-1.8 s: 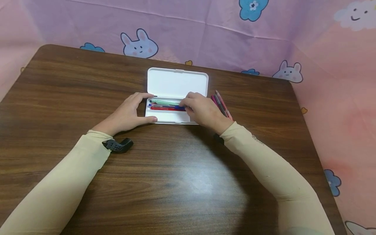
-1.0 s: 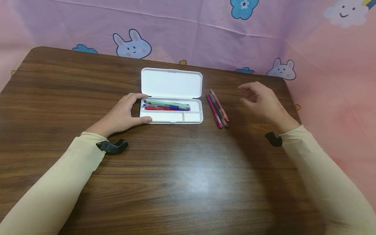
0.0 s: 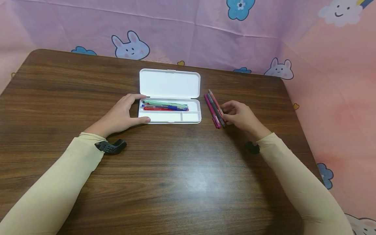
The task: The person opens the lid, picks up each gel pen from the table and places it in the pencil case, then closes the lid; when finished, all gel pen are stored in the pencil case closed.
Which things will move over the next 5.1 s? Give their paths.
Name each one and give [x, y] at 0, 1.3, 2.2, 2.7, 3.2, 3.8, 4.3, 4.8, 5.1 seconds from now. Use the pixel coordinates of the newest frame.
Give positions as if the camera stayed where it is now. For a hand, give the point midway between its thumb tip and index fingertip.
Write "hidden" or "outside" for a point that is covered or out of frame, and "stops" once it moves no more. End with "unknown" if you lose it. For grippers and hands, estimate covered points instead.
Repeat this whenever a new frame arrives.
orange gel pen: [216, 104] [225, 105] [167, 101] [161, 102] [161, 99] [165, 100] stops
right hand: [216, 113] [231, 112] [177, 103] [170, 104] [170, 101] [205, 103] [224, 113] [214, 117] [214, 117]

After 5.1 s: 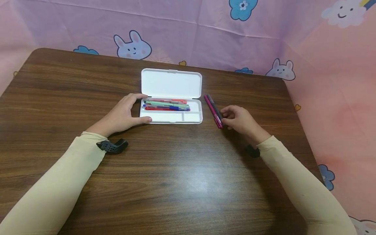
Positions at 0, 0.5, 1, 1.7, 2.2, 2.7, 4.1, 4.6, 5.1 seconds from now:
dark gray gel pen: [216, 110] [224, 107] [228, 105] [201, 93] [165, 101] [163, 106] [167, 108] stops
right hand: [216, 117] [224, 116] [231, 112] [207, 102] [174, 104] [169, 106] [198, 102] [214, 115] [209, 117]

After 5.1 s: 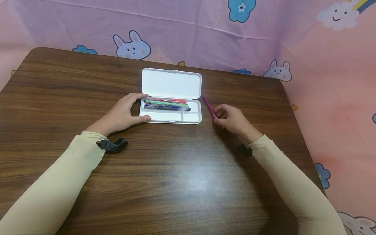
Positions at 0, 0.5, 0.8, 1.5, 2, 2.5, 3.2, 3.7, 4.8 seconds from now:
white plastic pencil case: [171, 97] [171, 97] [171, 97] [171, 97] [171, 97] [171, 97] [171, 97] [171, 97] [171, 108]
magenta gel pen: [211, 110] [212, 110] [215, 109] [183, 97] [166, 101] [167, 103] [168, 104] [168, 104] hidden
right hand: [208, 117] [211, 118] [217, 117] [190, 104] [173, 105] [178, 103] [195, 103] [193, 102] [192, 109]

